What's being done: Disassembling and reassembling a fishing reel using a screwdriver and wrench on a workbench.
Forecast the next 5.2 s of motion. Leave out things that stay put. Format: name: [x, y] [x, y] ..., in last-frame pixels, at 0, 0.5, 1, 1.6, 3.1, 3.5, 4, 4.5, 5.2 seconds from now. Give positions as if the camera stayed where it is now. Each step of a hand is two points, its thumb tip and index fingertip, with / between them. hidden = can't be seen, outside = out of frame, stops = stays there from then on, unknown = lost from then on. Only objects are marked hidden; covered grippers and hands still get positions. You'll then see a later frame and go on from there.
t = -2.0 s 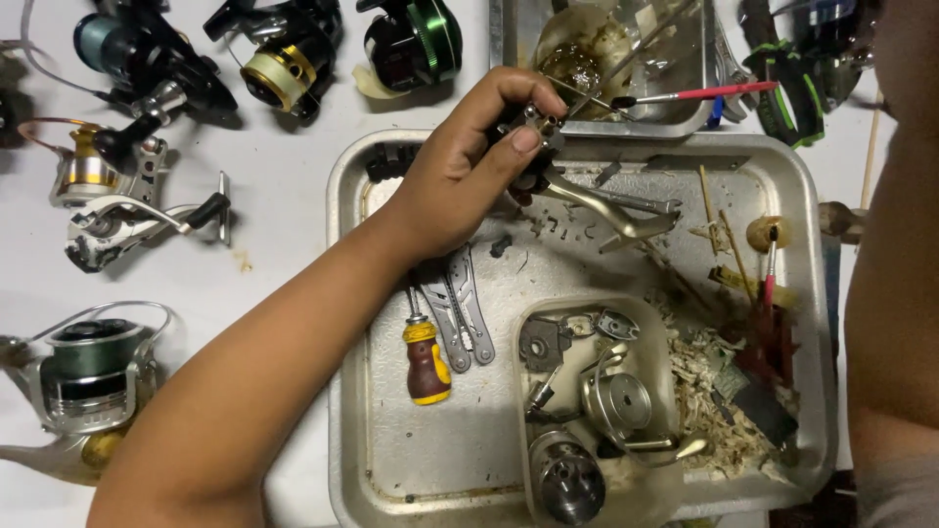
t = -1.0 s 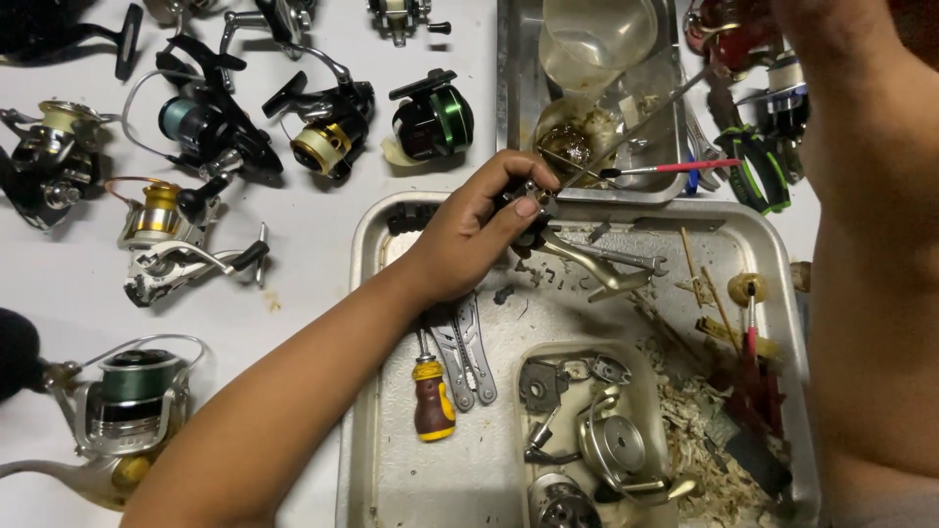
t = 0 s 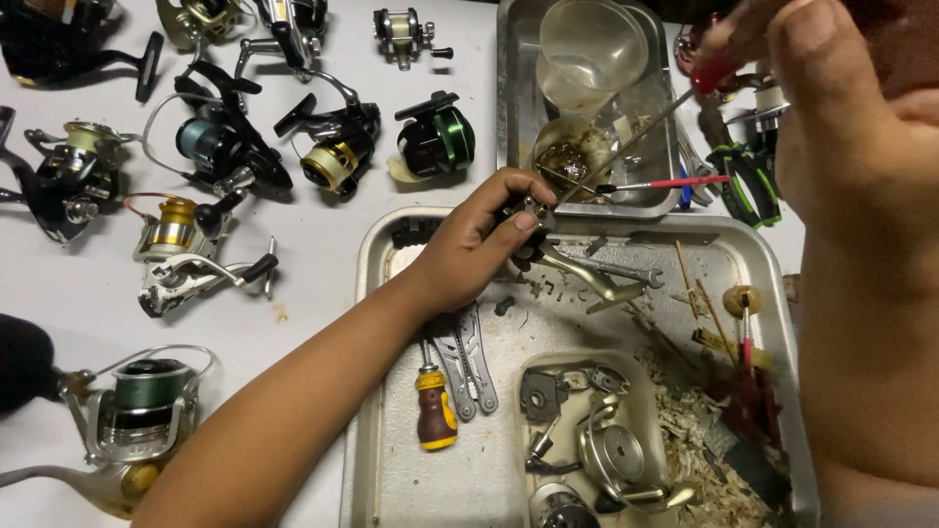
long screwdriver with red translucent handle: [695, 89] [700, 92] [677, 96] [749, 76] [717, 87] [704, 102] [714, 138] [755, 186] [765, 250]
left hand: [530, 213]/[551, 202] [531, 214]/[552, 202] [533, 216]/[552, 204] [534, 214]/[561, 195] [534, 219]/[556, 203] [535, 218]/[556, 201] [535, 220]/[557, 203] [554, 230]/[575, 214] [569, 231]/[584, 205]
right hand: [795, 15]/[768, 9] [757, 15]/[777, 28] [727, 53]/[687, 49] [869, 54]/[747, 47] [772, 59]/[738, 20] [732, 78]/[743, 51] [831, 96]/outside [868, 178]/outside [805, 251]/[806, 247]

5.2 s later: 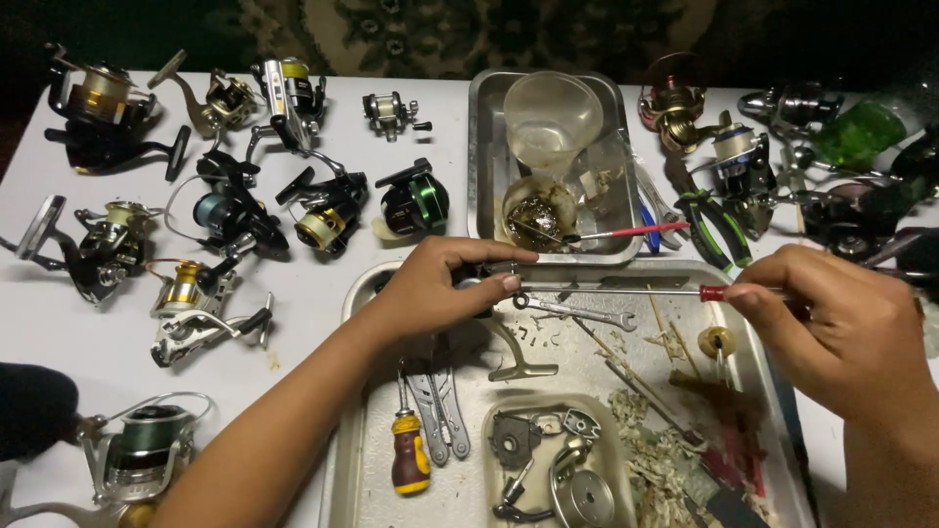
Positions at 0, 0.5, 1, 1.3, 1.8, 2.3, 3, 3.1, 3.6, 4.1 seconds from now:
partly disassembled fishing reel body with champagne foot: [481, 296] [466, 302] stops
long screwdriver with red translucent handle: [701, 293] [674, 292] [669, 296] [668, 297] [661, 301] [661, 302] [658, 301] [659, 300] [658, 310] [656, 318]
left hand: [517, 282]/[535, 258] [507, 286]/[525, 263] [503, 285]/[523, 264] [505, 290]/[525, 266] [499, 286]/[521, 263] [499, 289]/[520, 265] [500, 289]/[522, 267] [499, 288]/[521, 267] [503, 293]/[522, 270] [502, 296]/[523, 273]
right hand: [732, 294]/[741, 290] [695, 307]/[690, 281] [683, 308]/[677, 287] [684, 305]/[679, 288] [674, 323]/[673, 290] [678, 310]/[671, 301] [673, 307]/[663, 295] [671, 325]/[672, 288] [666, 323]/[664, 310] [662, 340]/[640, 313]

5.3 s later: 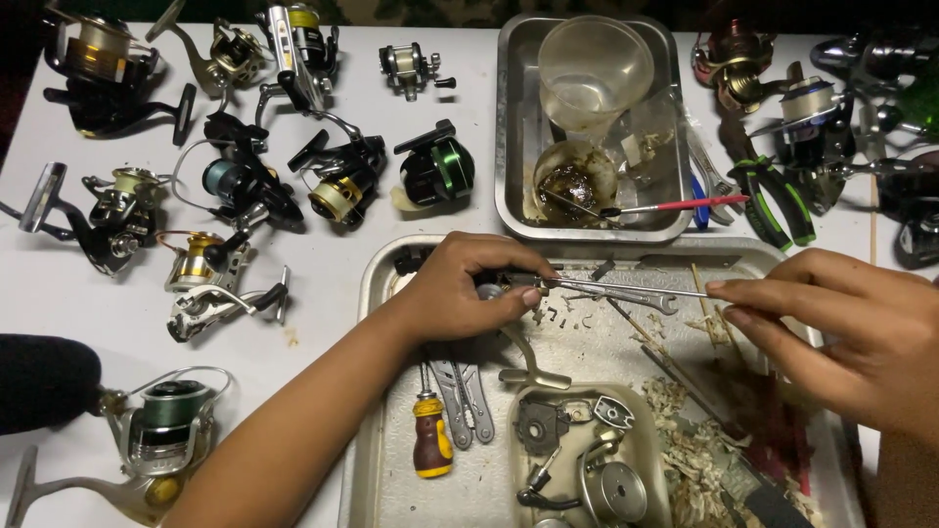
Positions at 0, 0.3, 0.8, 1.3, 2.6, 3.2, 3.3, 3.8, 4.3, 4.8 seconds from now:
long screwdriver with red translucent handle: [725, 296] [722, 295] [730, 294] [732, 292] [729, 286] [721, 275] [726, 281] [738, 275] [718, 279] [724, 281]
left hand: [537, 296]/[553, 276] [537, 295]/[553, 276] [532, 295]/[550, 276] [531, 295]/[550, 274] [531, 291]/[550, 270] [529, 283]/[545, 263] [531, 282]/[543, 262] stops
right hand: [740, 317]/[715, 286] [733, 316]/[709, 283] [751, 311]/[738, 274] [756, 318]/[753, 273] [752, 300]/[764, 275] [745, 297]/[756, 269] [764, 277]/[765, 261] [760, 299]/[778, 254] [742, 292]/[750, 248] [747, 289]/[742, 268]

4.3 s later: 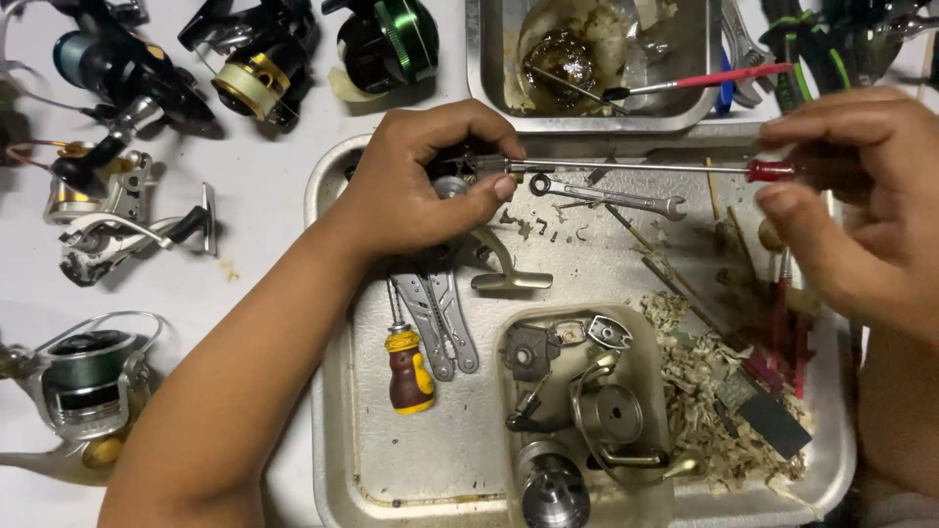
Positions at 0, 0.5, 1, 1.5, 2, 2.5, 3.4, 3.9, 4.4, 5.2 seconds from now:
partly disassembled fishing reel body with champagne foot: [455, 192] [458, 192] [466, 199] [456, 199] [457, 191] [457, 190] [468, 186] [420, 119] [330, 68] [332, 63]
long screwdriver with red translucent handle: [747, 170] [757, 173] [743, 155] [739, 155] [729, 161] [728, 171] [757, 155] [858, 91] [760, 119] [627, 158]
left hand: [510, 180]/[515, 158] [511, 185]/[518, 161] [456, 128]/[520, 150] [426, 108]/[517, 153] [517, 180]/[516, 164] [516, 187]/[502, 171] [523, 181]/[524, 153] [390, 39]/[425, 31] [245, 3]/outside [257, 5]/outside
right hand: [778, 186]/[794, 126] [788, 182]/[782, 155] [767, 174]/[758, 137] [751, 165]/[754, 138] [729, 186]/[724, 143] [729, 183]/[708, 163] [757, 177]/[743, 138] [853, 123]/[846, 85] [567, 230]/[560, 216] [579, 180]/[564, 180]

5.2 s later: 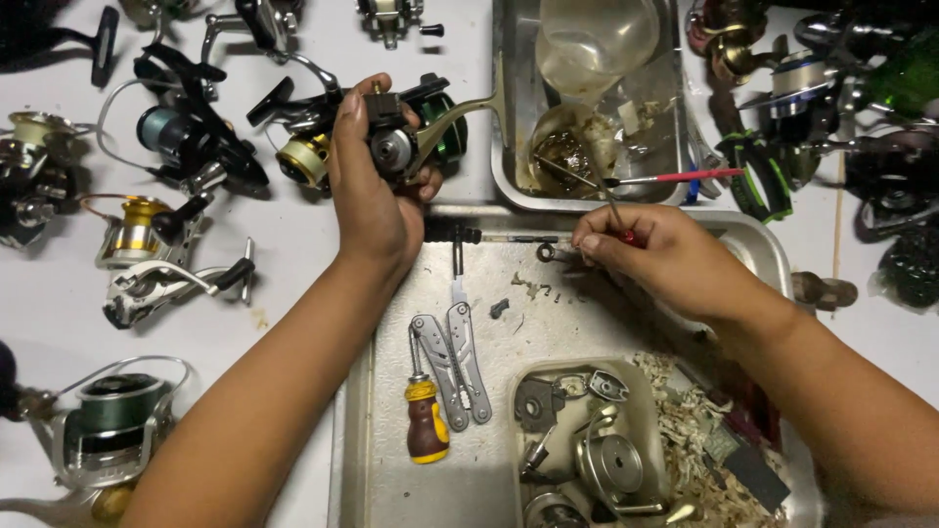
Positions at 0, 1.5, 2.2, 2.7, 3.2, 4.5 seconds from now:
partly disassembled fishing reel body with champagne foot: [398, 147] [453, 155] [597, 258] [587, 238] [579, 243] [584, 223]
long screwdriver with red translucent handle: [625, 232] [692, 237] [716, 213] [691, 226] [661, 245] [704, 248]
left hand: [350, 103]/[387, 87] [428, 131]/[442, 103] [571, 267]/[595, 205] [573, 264]/[582, 197] [583, 273]/[595, 197] [560, 256]/[566, 194]
right hand: [586, 247]/[573, 247] [629, 230]/[614, 204] [670, 183]/[642, 178] [634, 221]/[627, 166] [602, 241]/[594, 216] [633, 224]/[624, 207]

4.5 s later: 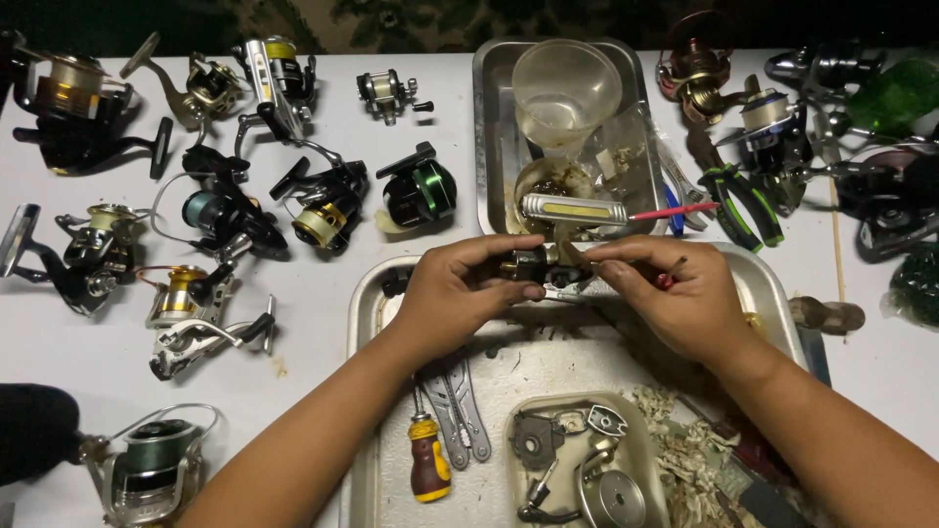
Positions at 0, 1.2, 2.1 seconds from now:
partly disassembled fishing reel body with champagne foot: [552, 264] [553, 263] [526, 273]
long screwdriver with red translucent handle: [663, 280] [653, 278] [621, 287]
right hand: [596, 263]/[588, 248] [586, 269]/[582, 245] [569, 291]/[557, 253]

